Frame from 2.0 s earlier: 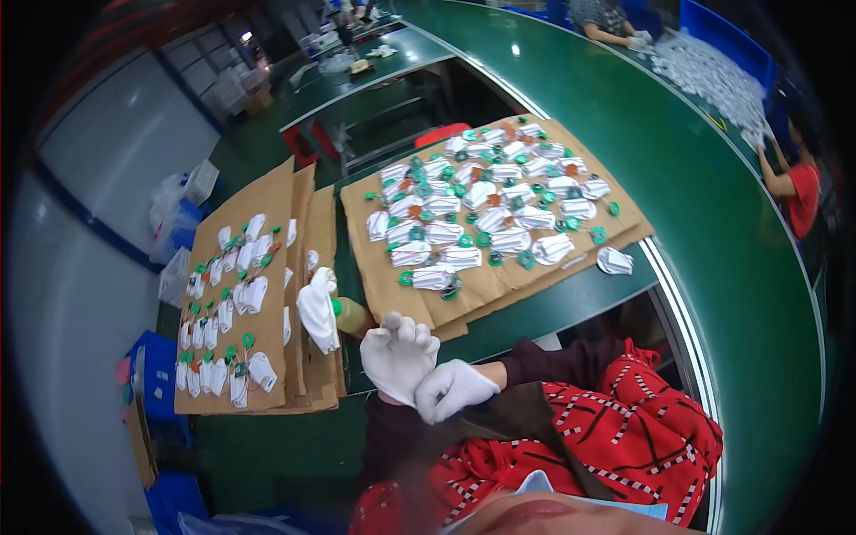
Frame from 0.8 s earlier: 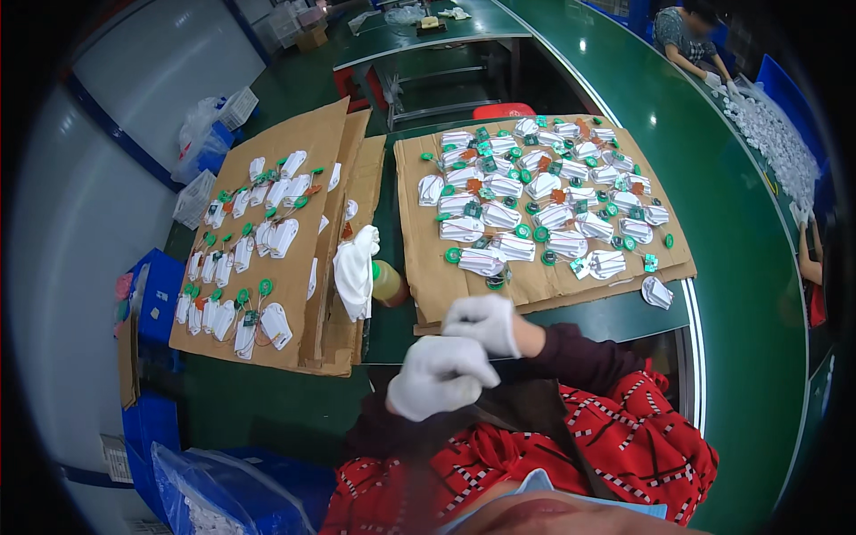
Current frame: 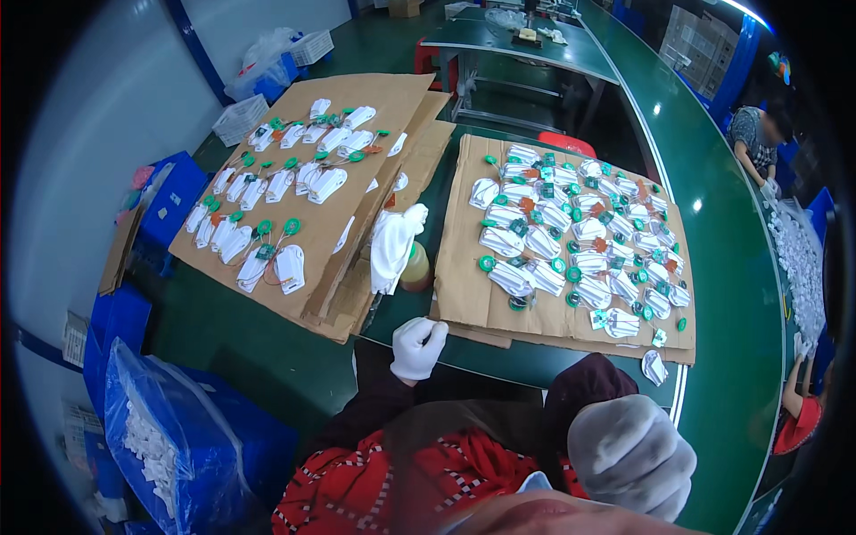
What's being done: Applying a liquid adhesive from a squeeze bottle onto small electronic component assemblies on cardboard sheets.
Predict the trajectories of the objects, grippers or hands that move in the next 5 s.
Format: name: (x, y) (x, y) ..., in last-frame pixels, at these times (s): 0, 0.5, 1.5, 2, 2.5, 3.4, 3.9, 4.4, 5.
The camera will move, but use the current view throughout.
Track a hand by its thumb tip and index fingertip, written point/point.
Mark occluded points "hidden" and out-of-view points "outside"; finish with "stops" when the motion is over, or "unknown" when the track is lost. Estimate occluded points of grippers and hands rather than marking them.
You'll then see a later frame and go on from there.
squeeze bottle of amber glue with green nozzle: (415, 266) (415, 266) (415, 266) (415, 266) (415, 266) (415, 266) (415, 266) (417, 265) (573, 295)
white cloth rag: (393, 246) (393, 246) (393, 246) (393, 246) (393, 246) (393, 246) (408, 211) (338, 214) (493, 311)
left hand: (439, 325)/(437, 334) (446, 329)/(440, 339) (442, 328)/(437, 338) (447, 330)/(443, 336) (447, 331)/(443, 337) (414, 318)/(420, 316) (415, 217)/(395, 204) (335, 233)/(331, 205) (491, 332)/(475, 328)
right hand: (626, 520)/(614, 521) (635, 527)/(627, 518) (634, 479)/(644, 448) outside/(502, 521) (543, 500)/(520, 488) (539, 466)/(505, 455) (464, 348)/(441, 350) (427, 336)/(382, 314) (581, 311)/(566, 281)

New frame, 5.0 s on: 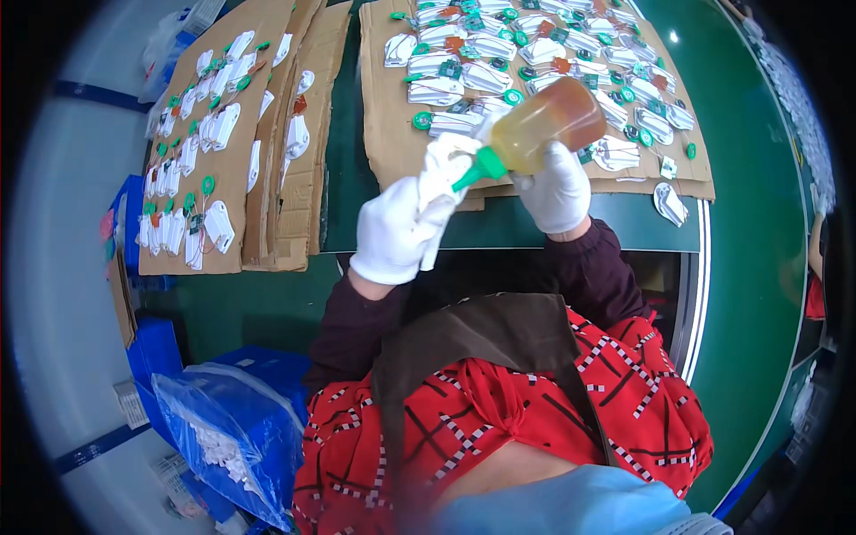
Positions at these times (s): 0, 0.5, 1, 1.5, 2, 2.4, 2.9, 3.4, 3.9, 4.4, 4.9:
squeeze bottle of amber glue with green nozzle: (542, 128) (544, 137) (650, 118) (625, 129) (623, 136) (623, 140) (623, 139) (619, 139) (542, 69) (510, 76) (509, 83)
white cloth rag: (443, 174) (443, 188) (421, 187) (337, 138) stops
white plastic housing with wired circuit board: (455, 124) (455, 124) (455, 124) (455, 124) (468, 130) (460, 150) (456, 138) (449, 139) stops
left hand: (448, 200)/(429, 201) (455, 209)/(440, 215) (400, 205)/(399, 197) (347, 177)/(322, 152) (457, 145)/(460, 117) (439, 146)/(433, 141) (413, 149)/(424, 142) (399, 165)/(406, 167) (422, 156)/(415, 154) stops
right hand: (554, 144)/(526, 113) (573, 146)/(540, 110) (646, 116)/(619, 94) (632, 134)/(605, 106) (632, 156)/(603, 116) (632, 160)/(601, 119) (631, 157)/(599, 117) (624, 159)/(597, 116) (529, 104)/(524, 59) (483, 102)/(493, 74) (484, 107)/(489, 76)

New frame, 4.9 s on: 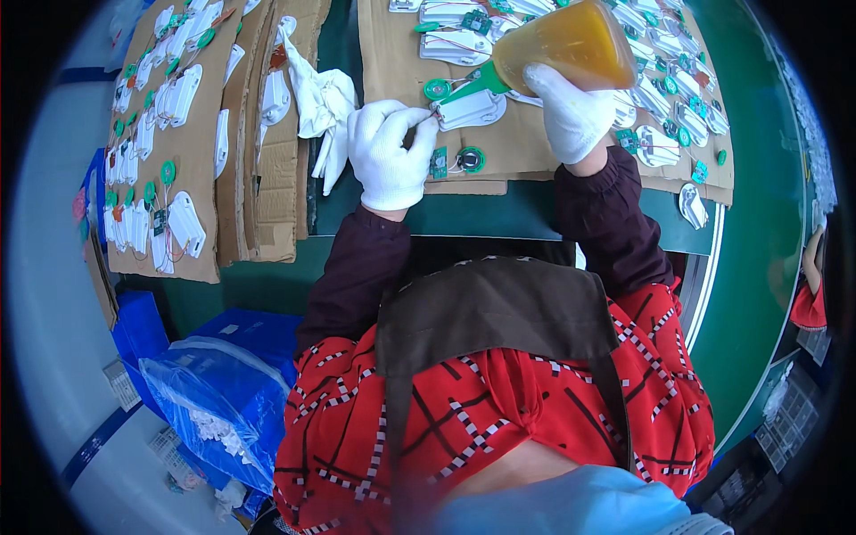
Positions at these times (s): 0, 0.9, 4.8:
squeeze bottle of amber glue with green nozzle: (559, 52) (497, 9) (505, 26)
right hand: (524, 76)/(532, 38) (484, 48)/(477, 12) (471, 48)/outside

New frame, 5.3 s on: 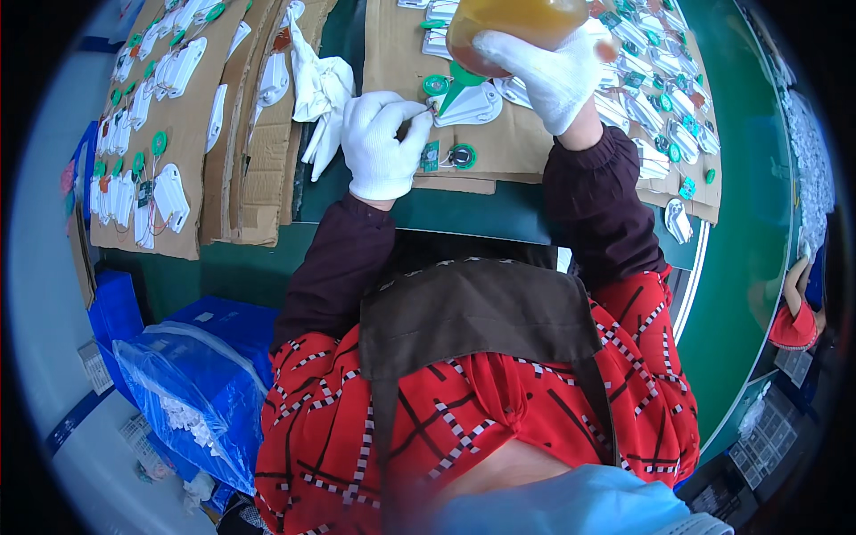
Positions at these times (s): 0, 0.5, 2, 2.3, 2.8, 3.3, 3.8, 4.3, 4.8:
squeeze bottle of amber glue with green nozzle: (514, 24) (518, 22) (692, 34) (680, 23) (576, 1) outside outside outside outside
white plastic housing with wired circuit board: (436, 44) (436, 44) (467, 44) (479, 49) (460, 54) (452, 51) (450, 52) stops

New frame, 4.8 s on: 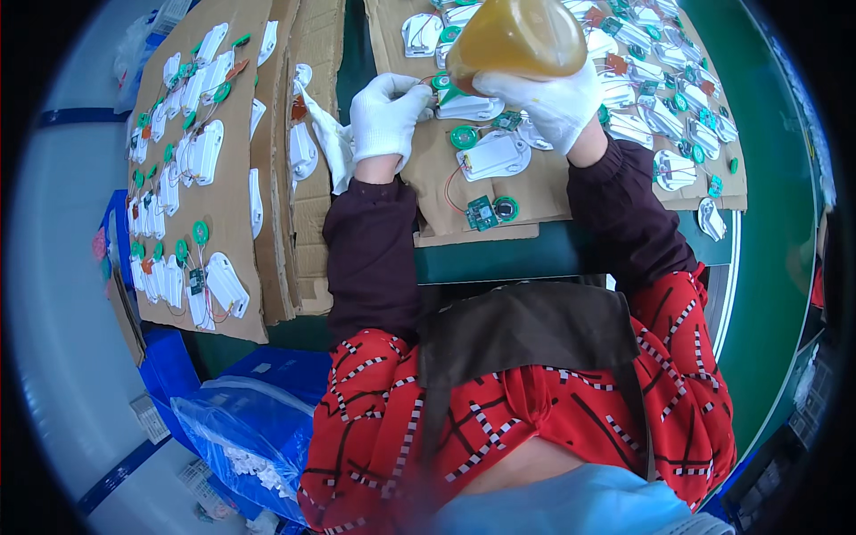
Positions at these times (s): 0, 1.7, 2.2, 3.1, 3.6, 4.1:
squeeze bottle of amber glue with green nozzle: (515, 41) (518, 36) (652, 3) (714, 25) outside outside
white plastic housing with wired circuit board: (458, 54) (458, 54) (458, 54) (465, 54) (477, 57) (474, 61)
left hand: (425, 88)/(423, 86) (424, 88)/(422, 85) (427, 87)/(418, 79) (449, 52)/(438, 46) (433, 53)/(433, 48) (436, 53)/(434, 49)
right hand: (477, 87)/(485, 43) (487, 75)/(492, 36) (705, 29)/outside (743, 65)/(726, 10) (519, 6)/outside (486, 29)/outside

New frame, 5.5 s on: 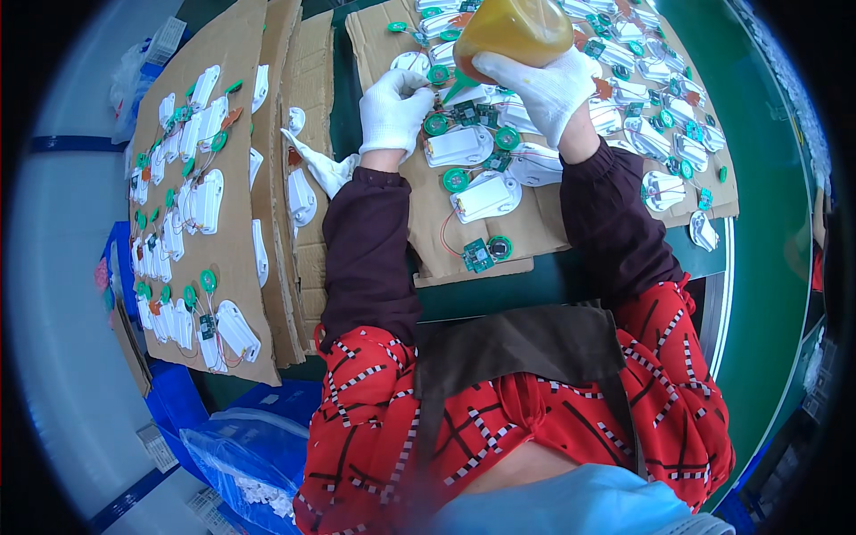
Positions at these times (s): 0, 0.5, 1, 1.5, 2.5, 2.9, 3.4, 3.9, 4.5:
squeeze bottle of amber glue with green nozzle: (512, 33) (510, 34) (509, 35) (510, 32) (634, 6) outside (641, 21) outside (406, 2)
white plastic housing with wired circuit board: (411, 64) (411, 64) (411, 64) (411, 64) (384, 75) (371, 84) (404, 79) (415, 73) (416, 74)
left hand: (428, 90)/(424, 85) (427, 90)/(423, 85) (428, 90)/(424, 83) (427, 90)/(423, 84) (389, 88)/(378, 84) (377, 87)/(362, 89) (386, 83)/(381, 81) (384, 78)/(384, 80) (376, 83)/(378, 80)
right hand: (482, 63)/(495, 33) (479, 64)/(494, 32) (476, 70)/(493, 38) (483, 60)/(493, 27) (640, 5)/outside outside (652, 33)/outside (437, 16)/outside (380, 35)/outside

